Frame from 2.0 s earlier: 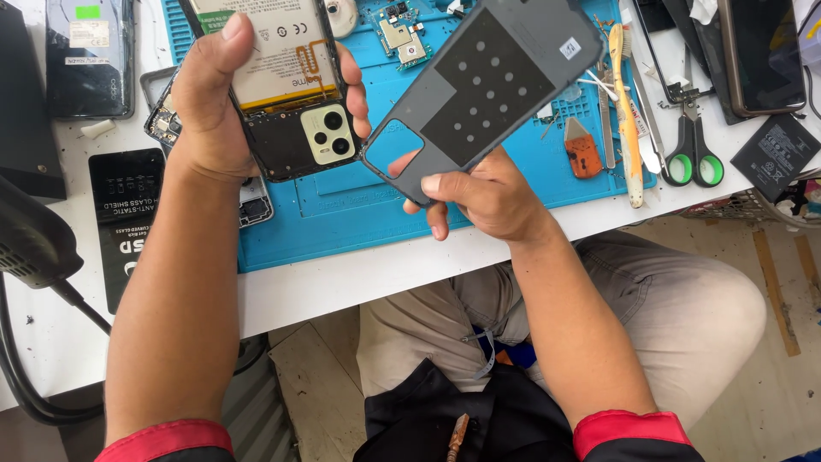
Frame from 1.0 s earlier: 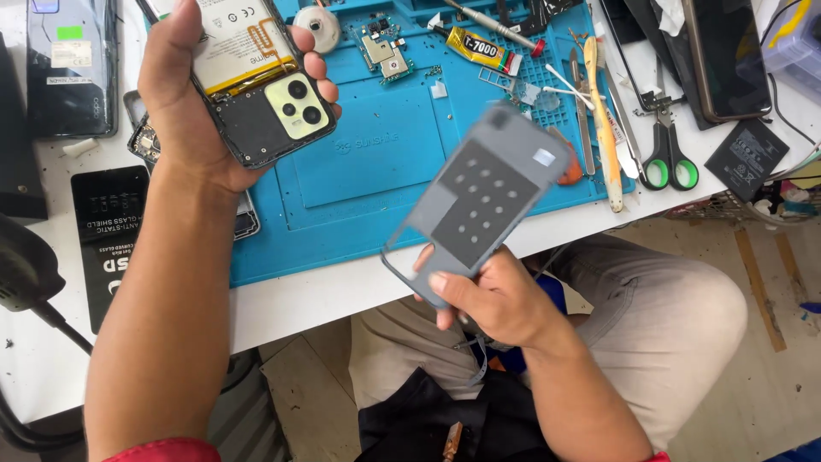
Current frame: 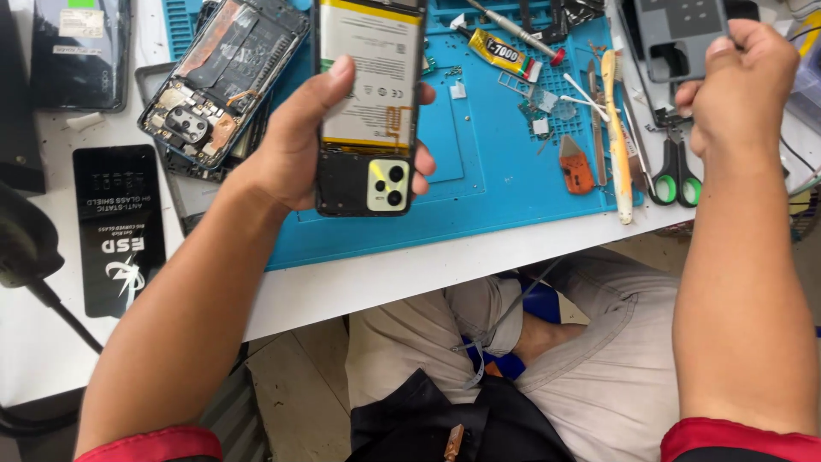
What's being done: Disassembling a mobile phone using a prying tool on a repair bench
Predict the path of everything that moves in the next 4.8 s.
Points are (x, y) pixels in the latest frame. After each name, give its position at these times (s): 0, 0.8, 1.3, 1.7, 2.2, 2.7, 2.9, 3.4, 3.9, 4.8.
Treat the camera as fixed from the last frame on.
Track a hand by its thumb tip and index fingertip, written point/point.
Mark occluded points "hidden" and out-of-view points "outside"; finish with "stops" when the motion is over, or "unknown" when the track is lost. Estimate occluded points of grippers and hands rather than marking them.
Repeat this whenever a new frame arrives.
opened phone with exposed battery: (368, 92) (393, 109) (399, 116) (415, 134) (420, 133) (417, 122) (427, 124) (435, 161) (436, 175) (437, 183)
gray phone back cover: (682, 15) (659, 23) stops
left hand: (346, 72)/(430, 102) (344, 73)/(442, 79) (322, 66)/(459, 95) (346, 81)/(469, 143) (352, 81)/(473, 136) (365, 89)/(463, 111) (387, 104)/(476, 104) (421, 177)/(407, 81) (404, 227)/(412, 126) (392, 229)/(408, 133)
right hand: (724, 38)/(729, 23) (543, 135)/(549, 102) (428, 215)/(477, 105) (471, 190)/(517, 89) (464, 194)/(503, 99) (399, 231)/(485, 116) (397, 231)/(482, 119) (465, 228)/(471, 131) (470, 228)/(469, 145) (652, 147)/(644, 142)

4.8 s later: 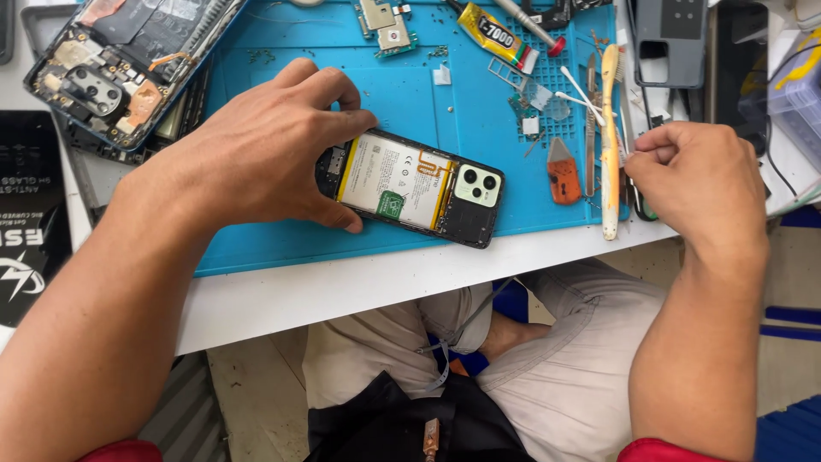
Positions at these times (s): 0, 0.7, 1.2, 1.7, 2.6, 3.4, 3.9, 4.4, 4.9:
opened phone with exposed battery: (408, 186) (406, 187) (403, 188) (390, 193) (391, 183) (394, 173) (393, 173) (402, 174) (400, 176)
metal tweezers: (627, 144) (688, 146) (661, 181) (553, 222) (537, 208) (528, 212) (516, 201) (545, 205) (534, 209)
left hand: (352, 236)/(377, 124) (350, 232)/(376, 129) (346, 229)/(377, 123) (331, 232)/(369, 135) (334, 213)/(361, 111) (337, 206)/(315, 131) (337, 206)/(314, 132) (368, 170)/(313, 124) (365, 175)/(355, 102)
right hand: (644, 160)/(636, 152) (707, 181)/(691, 152) (644, 205)/(637, 189) (502, 208)/(505, 189) (484, 180)/(498, 184) (475, 181)/(487, 181) (463, 172)/(476, 174) (488, 177)/(501, 178) (480, 176)/(491, 182)

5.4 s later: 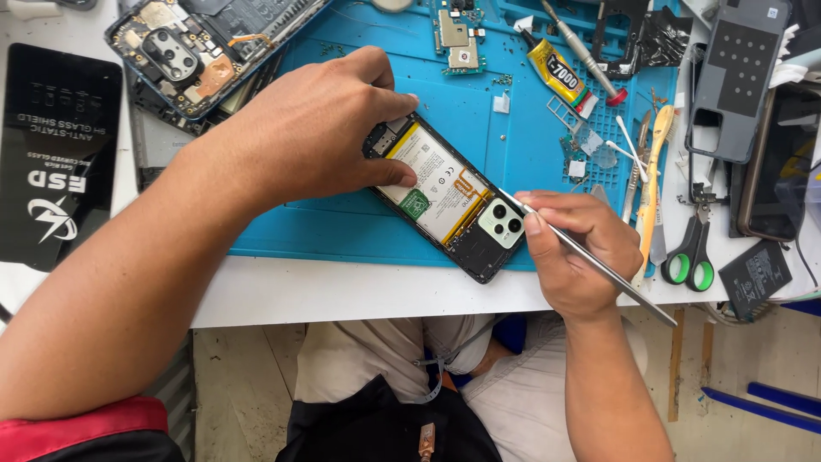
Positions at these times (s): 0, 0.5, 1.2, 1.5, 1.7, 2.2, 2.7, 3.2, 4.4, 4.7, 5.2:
metal tweezers: (586, 257) (570, 257) (579, 256) (569, 258) (579, 254) (575, 255) (587, 249) stops
right hand: (533, 213)/(545, 219) (519, 213)/(530, 218) (525, 213)/(537, 220) (515, 213)/(528, 214) (519, 213)/(533, 213) (518, 212)/(531, 215) (523, 211)/(537, 212) (521, 211)/(535, 216) (520, 207)/(532, 208) (519, 210)/(533, 215) (521, 207)/(533, 208)

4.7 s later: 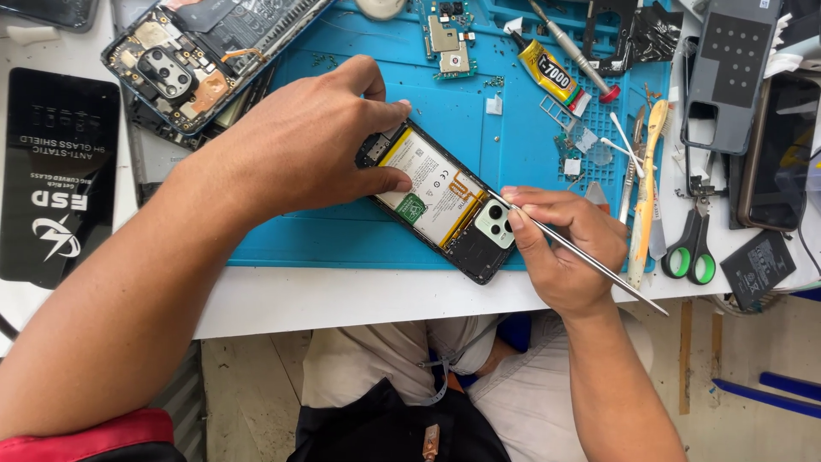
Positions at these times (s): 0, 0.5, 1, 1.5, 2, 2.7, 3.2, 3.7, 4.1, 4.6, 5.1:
opened phone with exposed battery: (437, 195) (439, 195) (441, 195) (439, 197) (439, 197) (439, 197) (448, 210) (463, 196) (458, 189) (431, 179) (393, 171)
metal tweezers: (577, 252) (576, 249) (584, 247) (583, 271) (602, 256) (589, 265) (609, 264) (613, 265) (615, 240) (577, 224) (564, 222)
left hand: (403, 189)/(405, 113) (404, 191)/(406, 116) (409, 188)/(406, 114) (477, 205)/(471, 211) (491, 296)/(457, 277) (519, 364)/(464, 315) (420, 271)/(461, 141) (463, 255)/(453, 137) (443, 251)/(448, 131) (412, 227)/(440, 126) (351, 206)/(403, 113)
right hand: (512, 211)/(527, 215) (514, 207)/(526, 208) (521, 210)/(539, 210) (507, 236)/(521, 233) (542, 208)/(550, 214) (535, 210)/(544, 218) (556, 211)/(568, 214) (558, 215)/(572, 219) (558, 208)/(575, 195) (539, 212)/(547, 191) (535, 207)/(545, 186)

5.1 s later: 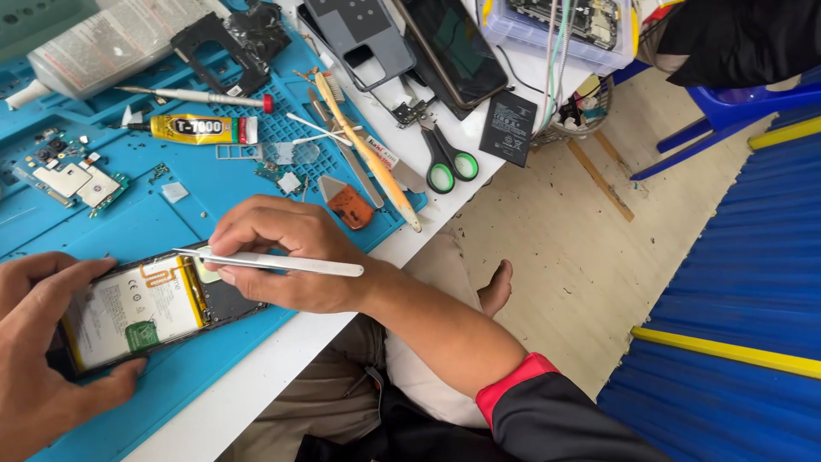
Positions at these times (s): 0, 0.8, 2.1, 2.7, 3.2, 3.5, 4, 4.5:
opened phone with exposed battery: (151, 305) (196, 276) (160, 303) (164, 317) (174, 326) (177, 324) stops
metal tweezers: (269, 261) (309, 249) (268, 265) (288, 275) (283, 304) (285, 307) (266, 317) (281, 311)
left hand: (135, 367)/(104, 261) (150, 341)/(155, 225) (139, 358)/(45, 317) (130, 373)/(57, 314) (167, 386)/(79, 269) (166, 387)/(69, 302) (167, 386)/(83, 295) (165, 383)/(81, 282)
right hand: (228, 274)/(218, 253) (251, 249)/(262, 238) (209, 272)/(225, 253) (236, 288)/(248, 268) (228, 299)/(239, 291) (231, 301)/(248, 295) (210, 312)/(226, 308) (223, 305)/(247, 303)

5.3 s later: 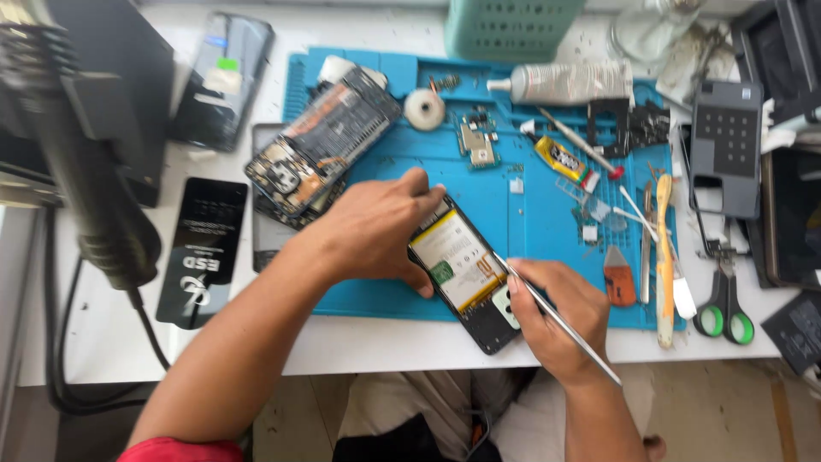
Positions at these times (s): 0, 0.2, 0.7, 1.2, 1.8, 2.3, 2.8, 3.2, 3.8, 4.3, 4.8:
metal tweezers: (557, 318) (553, 321) (560, 315) (580, 310) (558, 316) (548, 311) (575, 319) (563, 317) (561, 314) (545, 308) (571, 310)
left hand: (426, 299)/(442, 190) (426, 298)/(443, 191) (427, 291)/(457, 192) (425, 298)/(453, 198) (425, 298)/(449, 205) (423, 299)/(450, 202) (423, 299)/(448, 202) (424, 299)/(447, 204) (424, 299)/(448, 201) (422, 300)/(440, 210) (422, 300)/(442, 205)
right hand: (516, 281)/(515, 265) (508, 281)/(512, 272) (511, 273)/(518, 270) (527, 269)/(537, 274) (509, 272)/(518, 278) (499, 267)/(509, 270) (518, 272)/(531, 281) (509, 273)/(521, 277) (509, 269)/(520, 276) (495, 260)/(504, 266) (509, 266)/(524, 273)

